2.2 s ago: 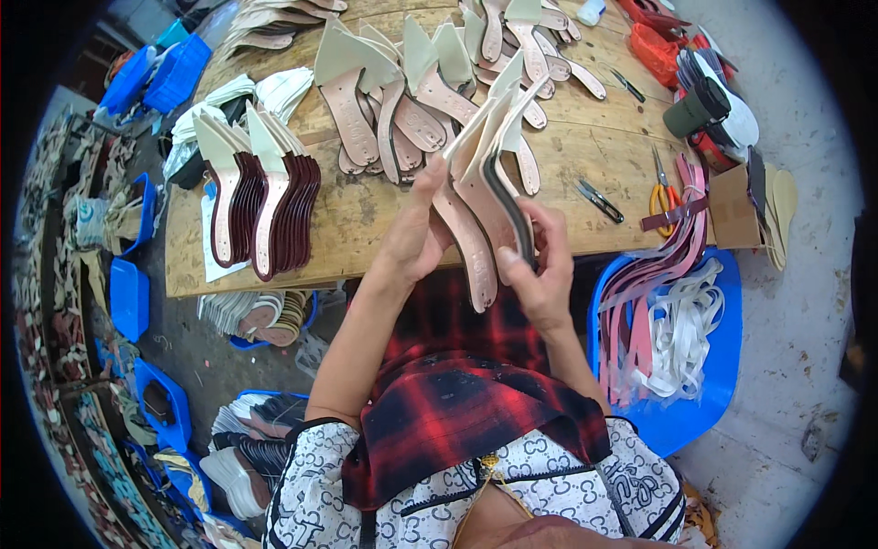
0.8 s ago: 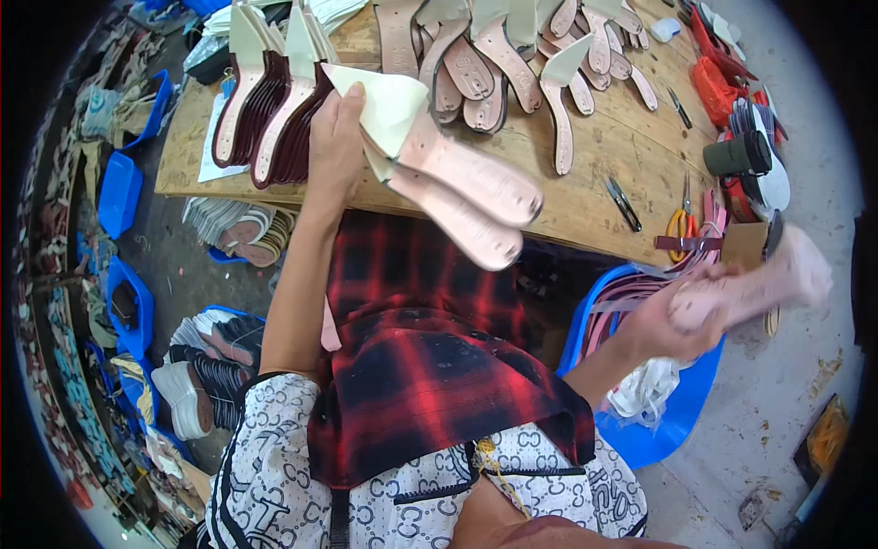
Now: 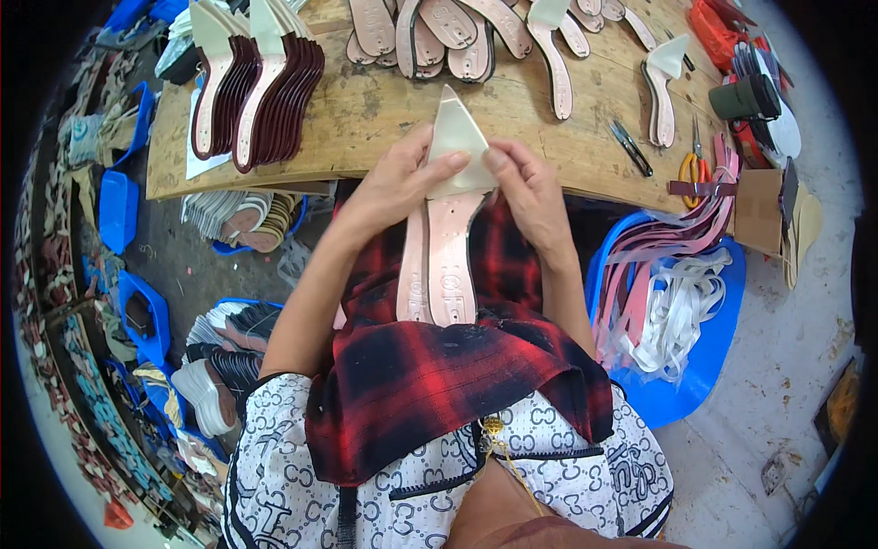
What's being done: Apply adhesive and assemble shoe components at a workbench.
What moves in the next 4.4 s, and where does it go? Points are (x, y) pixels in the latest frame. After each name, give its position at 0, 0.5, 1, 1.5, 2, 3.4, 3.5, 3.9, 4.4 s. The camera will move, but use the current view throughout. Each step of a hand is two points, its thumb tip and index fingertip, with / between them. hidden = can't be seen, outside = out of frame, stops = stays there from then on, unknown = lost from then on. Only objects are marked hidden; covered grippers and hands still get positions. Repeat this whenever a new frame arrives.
pink insole with cream toe: (453, 217) (437, 111) (510, 169) (516, 166) (477, 236) (546, 66) (532, 67) stops
pink insole with cream toe: (414, 247) (414, 157) (477, 145) (470, 172) (440, 229) (483, 7) (493, 13) stops
pink insole with cream toe: (661, 91) (661, 91) (661, 91) (661, 91) (661, 91) (661, 91) (661, 91) (611, 69) (503, 244)
pink insole with cream toe: (654, 96) (654, 96) (654, 96) (654, 96) (654, 96) (654, 96) (654, 96) (598, 73) (477, 249)
left hand: (464, 162)/(458, 147) (420, 80)/(388, 33) (430, 159)/(426, 137) (510, 148)/(505, 120) (464, 177)/(472, 187) outside outside (597, 56)/(588, 18) (529, 201)/(537, 165)
right hand: (485, 162)/(476, 156) (446, 193)/(496, 131) (542, 260)/(547, 204) (516, 247)/(540, 194) (540, 206)/(546, 183) (607, 10)/outside (625, 26)/(653, 24) (589, 125)/(627, 94) (572, 187)/(532, 167)

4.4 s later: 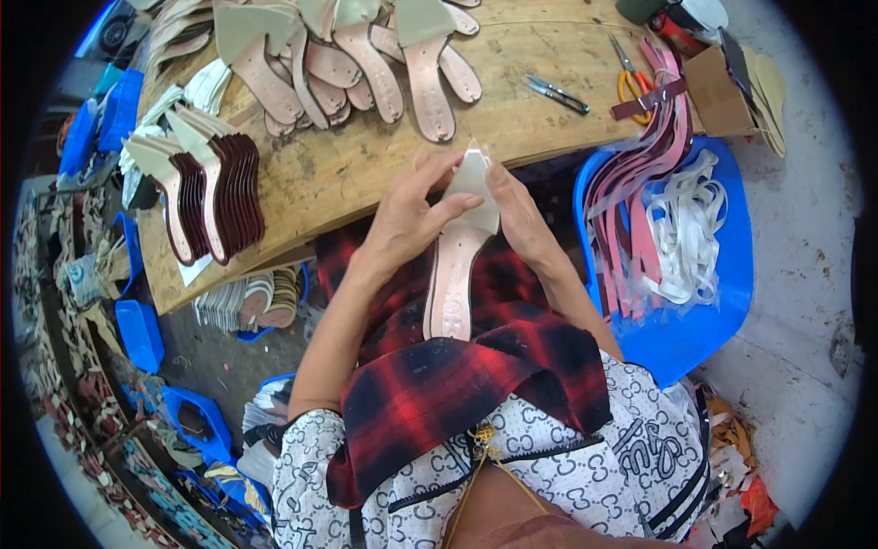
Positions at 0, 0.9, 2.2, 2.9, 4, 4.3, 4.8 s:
pink insole with cream toe: (460, 244) (474, 200) (478, 39) stops
pink insole with cream toe: (439, 258) (425, 358) hidden hidden hidden hidden hidden
pink insole with cream toe: hidden hidden outside (489, 56) stops
pink insole with cream toe: hidden hidden hidden hidden outside (450, 68) (450, 68)
left hand: (468, 195)/(461, 159) (434, 319)/(417, 309) (446, 177)/(399, 118) (436, 170)/(384, 121) stops
right hand: (495, 165)/(460, 163) (541, 142)/(521, 156) (528, 2)/outside outside outside (522, 36)/(533, 31) outside

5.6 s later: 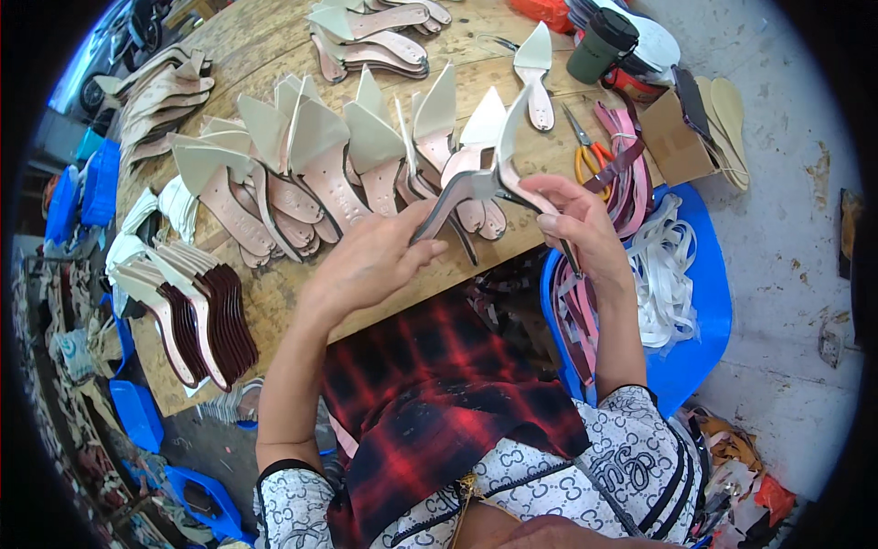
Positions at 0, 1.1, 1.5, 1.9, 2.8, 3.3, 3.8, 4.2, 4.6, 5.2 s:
pink insole with cream toe: (462, 185) (447, 272) (486, 325) (255, 224) (258, 208) stops
pink insole with cream toe: (510, 176) (512, 197) (506, 235) (454, 165) (421, 149) (421, 149) (421, 149) (421, 149) (421, 149) hidden
pink insole with cream toe: (534, 78) (534, 78) (534, 78) (534, 78) (534, 78) (534, 78) (529, 71) (493, 105) stops
pink insole with cream toe: hidden hidden hidden hidden (362, 23) (479, 23) (473, 128) (473, 128) (473, 128) hidden
stack of pink insoles: hidden hidden hidden hidden (359, 42) (359, 42) (359, 42) (359, 42) (354, 38) (204, 324)
left hand: (440, 247)/(441, 212) (436, 339)/(436, 328) (459, 379)/(461, 341) (285, 267)/(311, 258) (361, 292)/(303, 268) (353, 288)/(297, 263) (353, 286)/(298, 263) (354, 290)/(300, 264) (360, 290)/(307, 264) (314, 280)/(309, 206)
right hand: (547, 224)/(528, 184) (509, 241)/(511, 205) (516, 253)/(528, 222) (462, 190)/(474, 138) (383, 33)/outside (468, 6)/(468, 19) (524, 97)/(543, 85) (521, 72)/(528, 69) (393, 63)/(395, 25) (376, 239)/(389, 146)

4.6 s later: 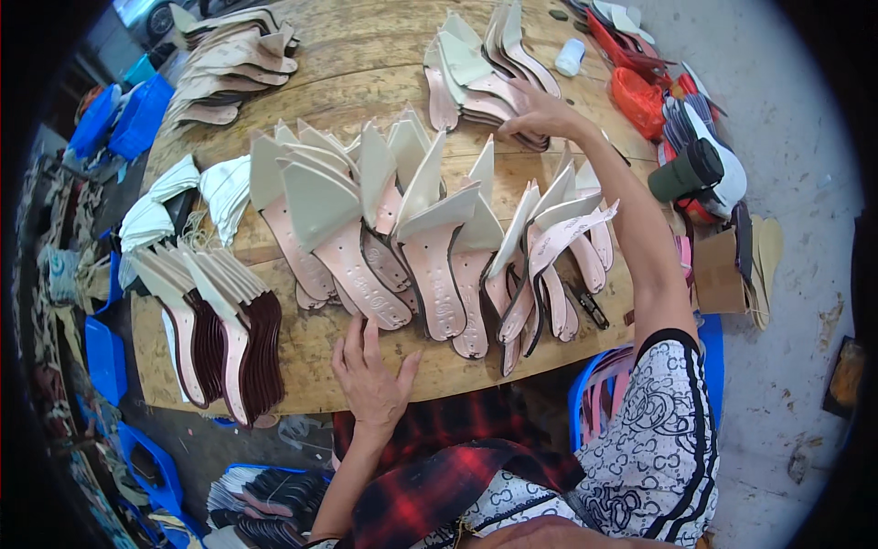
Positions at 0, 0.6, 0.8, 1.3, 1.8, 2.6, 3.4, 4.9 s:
stack of pink insoles: (491, 93) (412, 510) (393, 513) (332, 510) (226, 473) (388, 524) (397, 485) (377, 523)
pink insole with cream toe: hidden (467, 320) (441, 394) (401, 456) (404, 432) (445, 479) stops
left hand: (414, 356)/(370, 320) (444, 398)/(426, 292) (442, 414)/(423, 347) (360, 464)/(308, 424) (196, 495)/(221, 447) (397, 481)/(415, 428) (378, 447)/(423, 439) (318, 463)/(345, 428)
right hand: (504, 126)/(511, 82) (505, 361)/(540, 266) (446, 423)/(488, 347) (453, 469)/(440, 426) (453, 451)/(448, 409) (465, 428)/(467, 383) (515, 434)/(474, 430) (664, 400)/(656, 380)

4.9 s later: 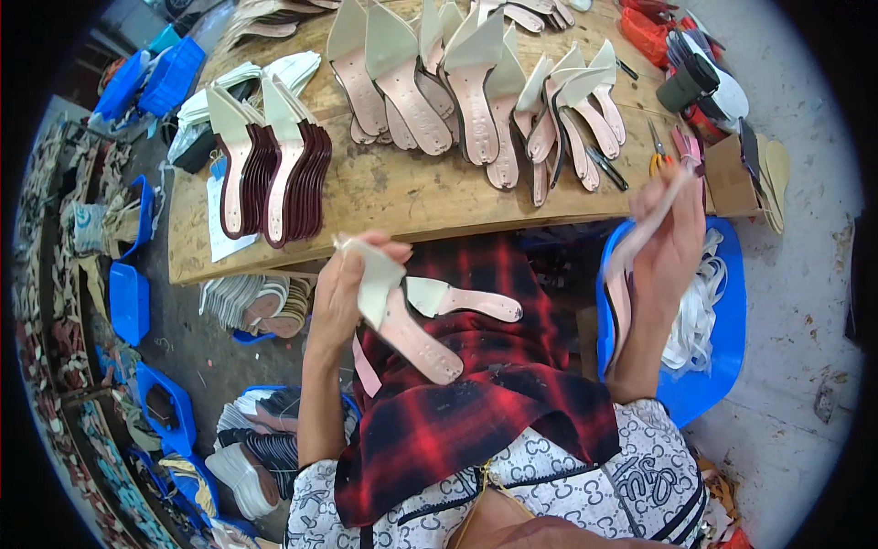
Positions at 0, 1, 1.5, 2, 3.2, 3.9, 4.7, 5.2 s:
stack of pink insoles: (398, 316) (431, 310) (464, 293) (443, 299) (432, 305) (428, 307) (374, 154) (390, 159)
pink insole with cream toe: (628, 261) (530, 90) stops
pink insole with cream toe: hidden hidden hidden hidden (435, 275) (552, 312) (579, 106) hidden
left hand: (347, 249)/(378, 238) (418, 222)/(444, 229) (451, 219)/(469, 234) (452, 254)/(455, 257) (426, 200)/(433, 219) (401, 179)/(422, 195) (408, 169)/(358, 129) (361, 193)/(355, 191)
right hand: (678, 176)/(666, 163) (449, 279)/(448, 270) (492, 323)/(487, 316) (469, 306)/(461, 294) (451, 267)/(439, 274) (626, 266)/(610, 291) outside (522, 18)/(539, 7)

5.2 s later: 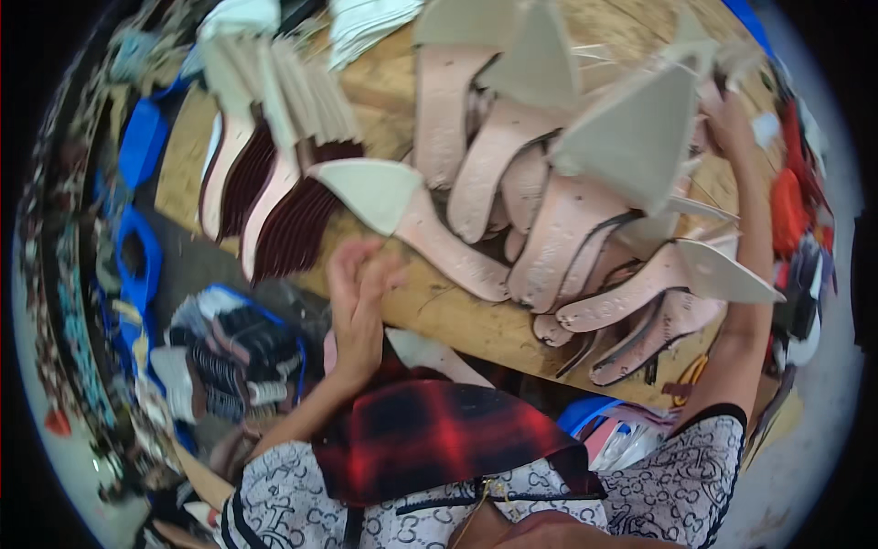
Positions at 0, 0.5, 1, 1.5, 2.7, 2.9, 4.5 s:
bunch of pink insoles: (684, 86) (682, 89) (810, 266) (450, 121) (463, 166) (463, 166) hidden
stack of pink insoles: (830, 238) (830, 238) (830, 238) (830, 238) (830, 238) (830, 238) (790, 315)
left hand: (364, 266)/(361, 246) (410, 200)/(405, 180) (695, 356)/(707, 216) (381, 215)/(401, 185) (417, 285)/(388, 217) (427, 280)/(397, 215) (465, 401)/(453, 242)
right hand: (666, 92)/(689, 90) (690, 108)/(716, 96) (804, 290)/(813, 260) (679, 438)/(693, 403) (845, 205)/(835, 189) (810, 278)/(802, 276) (779, 346)/(803, 264)

